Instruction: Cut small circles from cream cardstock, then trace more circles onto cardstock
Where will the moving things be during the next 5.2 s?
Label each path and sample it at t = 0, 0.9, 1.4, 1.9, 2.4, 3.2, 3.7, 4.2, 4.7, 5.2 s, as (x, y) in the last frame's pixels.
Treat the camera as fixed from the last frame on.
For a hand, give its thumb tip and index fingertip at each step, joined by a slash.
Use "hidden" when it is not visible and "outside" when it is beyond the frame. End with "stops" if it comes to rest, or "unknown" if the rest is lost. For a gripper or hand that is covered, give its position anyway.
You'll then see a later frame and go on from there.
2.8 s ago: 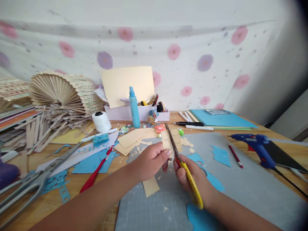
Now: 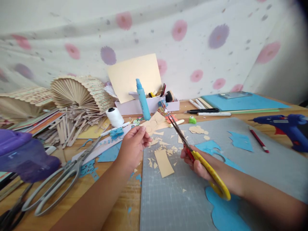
yellow and red handled scissors: (193, 153) (188, 163) (188, 167) (186, 167) (186, 169) (195, 155) (196, 151) (193, 157) (189, 163) (188, 168)
long cream cardstock strip with traced circles: (155, 123) (165, 130) (166, 131) (167, 133) (170, 139) (161, 160) (162, 158) (159, 146) (152, 129) (160, 136)
left hand: (148, 126)/(145, 133) (157, 138)/(154, 146) (155, 141)/(150, 149) (156, 142)/(151, 149) (156, 147)/(150, 153) (157, 154)/(151, 148) (158, 171)/(157, 167) (155, 151)/(154, 155) (154, 132)/(150, 134) (160, 142)/(155, 146)
right hand: (191, 163)/(181, 161) (183, 179)/(182, 173) (183, 180)/(181, 176) (177, 175)/(183, 180) (177, 183)/(185, 182) (194, 162)/(186, 168) (194, 156)/(186, 159) unknown

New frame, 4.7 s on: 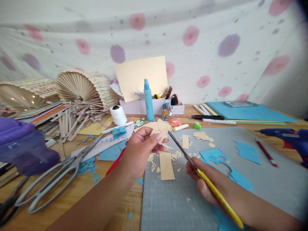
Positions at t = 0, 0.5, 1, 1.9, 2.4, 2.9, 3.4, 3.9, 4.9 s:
yellow and red handled scissors: (197, 170) (195, 176) (194, 174) (195, 178) (203, 166) (210, 154) (208, 153) (198, 167) (197, 172)
long cream cardstock strip with traced circles: (160, 130) (169, 139) (168, 139) (172, 147) (157, 156) hidden hidden hidden hidden
wide cream cardstock strip with traced circles: (167, 166) (167, 166) (167, 166) (167, 166) (167, 166) (167, 166) (168, 150) (163, 124) (172, 132)
left hand: (162, 134)/(157, 136) (169, 145)/(163, 149) (168, 144)/(162, 149) (172, 154)/(164, 156) (162, 158)/(155, 163) (168, 180)/(168, 161) (161, 141)/(160, 151) (164, 136)/(159, 136) (169, 143)/(163, 145)
right hand: (190, 182)/(187, 180) (191, 190)/(186, 186) (189, 191)/(189, 189) (189, 194)/(190, 193) unknown

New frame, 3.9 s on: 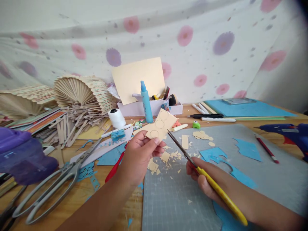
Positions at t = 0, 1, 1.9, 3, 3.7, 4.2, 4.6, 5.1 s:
yellow and red handled scissors: (197, 168) (196, 174) (197, 180) (200, 168) (199, 163) (196, 168) (194, 172) (195, 174)
wide cream cardstock strip with traced circles: (160, 126) (170, 134) (177, 141) (160, 148) (161, 146) (155, 129) (162, 136) (162, 136)
left hand: (161, 138)/(157, 138) (167, 146)/(161, 147) (169, 154)/(165, 153) (163, 180)/(153, 186) (162, 149)/(157, 149) (158, 135)/(155, 140) (165, 143)/(161, 148) (166, 143)/(158, 147)
right hand: (192, 176)/(191, 181) (189, 185)/(192, 189) (182, 192)/(196, 190) (199, 176)/(197, 183) (201, 177)/(195, 177) (193, 181)/(190, 184) (188, 185)/(188, 186) (187, 186)/(191, 188)

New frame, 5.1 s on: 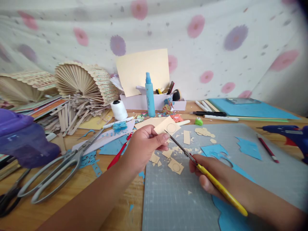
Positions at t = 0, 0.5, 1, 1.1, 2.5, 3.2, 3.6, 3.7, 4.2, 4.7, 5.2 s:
yellow and red handled scissors: (198, 166) (197, 166) (197, 167) (197, 167) (197, 170) (207, 157) (204, 154) (205, 154) (203, 155) (200, 157) (198, 160)
wide cream cardstock strip with traced circles: (167, 128) (167, 128) (167, 128) (166, 128) (168, 138) (166, 184) (161, 171) stops
narrow cream cardstock strip: (154, 143) (154, 143) (154, 143) (154, 143) (154, 143) (154, 143) (154, 143) (154, 143) (155, 146) (165, 125) (165, 124)
left hand: (171, 135)/(162, 139) (171, 135)/(165, 137) (170, 136)/(168, 137) (170, 136)/(168, 137) (169, 140)/(165, 150) (169, 184)/(156, 182) (151, 145)/(152, 141) (151, 146)/(151, 140) (149, 146)/(147, 144) (162, 133)/(156, 137) (163, 133)/(162, 137)
right hand: (190, 177)/(193, 179) (191, 178)/(194, 183) (189, 181)/(193, 182) (190, 182)/(194, 183) (192, 184)/(189, 181) (209, 173)/(196, 169) (204, 166)/(197, 165) (201, 164)/(195, 164) (193, 161)/(194, 164) (192, 164)/(192, 167) (191, 169)/(192, 172)

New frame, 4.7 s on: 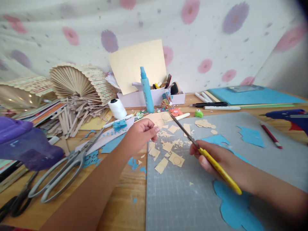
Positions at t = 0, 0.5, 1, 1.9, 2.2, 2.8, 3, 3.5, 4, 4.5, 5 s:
yellow and red handled scissors: (199, 149) (198, 152) (198, 152) (197, 155) (198, 153) (200, 154) (203, 149) (199, 156) stops
narrow cream cardstock strip: (162, 120) (160, 118) (159, 119) (163, 128) (164, 127) (166, 132) (164, 131) (156, 121) (154, 118) (165, 125) (166, 124)
left hand: (160, 128)/(154, 133) (160, 128)/(159, 132) (159, 129)/(156, 134) (163, 137)/(158, 141) (162, 136)/(157, 140) (165, 138)/(161, 144) (164, 137)/(160, 144) (157, 124)/(158, 133) (156, 123)/(159, 133) (164, 129)/(164, 141) (165, 130)/(166, 141)
right hand: (191, 157)/(192, 160) (190, 161)/(192, 164) (191, 163)/(192, 166) (190, 163)/(193, 167) (192, 163)/(199, 168) (191, 162)/(201, 169) (190, 156)/(204, 163) (197, 166)/(197, 168) (193, 167)/(197, 171) (192, 167)/(198, 170) (190, 167)/(195, 171)

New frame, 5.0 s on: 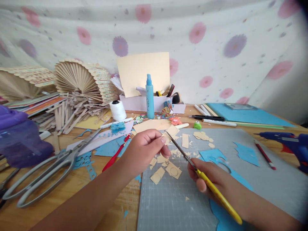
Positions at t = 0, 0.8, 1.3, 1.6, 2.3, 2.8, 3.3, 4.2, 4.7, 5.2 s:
yellow and red handled scissors: (197, 171) (197, 172) (209, 152) (210, 148) (206, 148) (211, 144) (233, 129) (229, 136) (213, 144) (208, 147)
small cream cardstock rectangle: (185, 141) (185, 141) (185, 141) (185, 141) (185, 141) (185, 141) (185, 140) (176, 122) (166, 112) (178, 112)
narrow cream cardstock strip: (170, 133) (171, 141) (163, 154) hidden hidden hidden hidden hidden hidden hidden
left hand: (167, 139)/(167, 150) (166, 146)/(165, 158) (163, 149)/(154, 161) (161, 148)/(156, 155) (157, 149)/(157, 145) (177, 140)/(178, 137) (183, 145)/(188, 140) (181, 124)/(174, 124) (173, 112)/(168, 114) (183, 118)/(177, 110)
right hand: (189, 180)/(193, 185) (191, 183)/(198, 186) (203, 155)/(203, 167) (210, 146)/(200, 162) (205, 148)/(199, 164) (212, 148)/(204, 160) (212, 137)/(213, 142) (227, 138)/(213, 142) (205, 144)/(201, 150) (198, 147)/(199, 154)

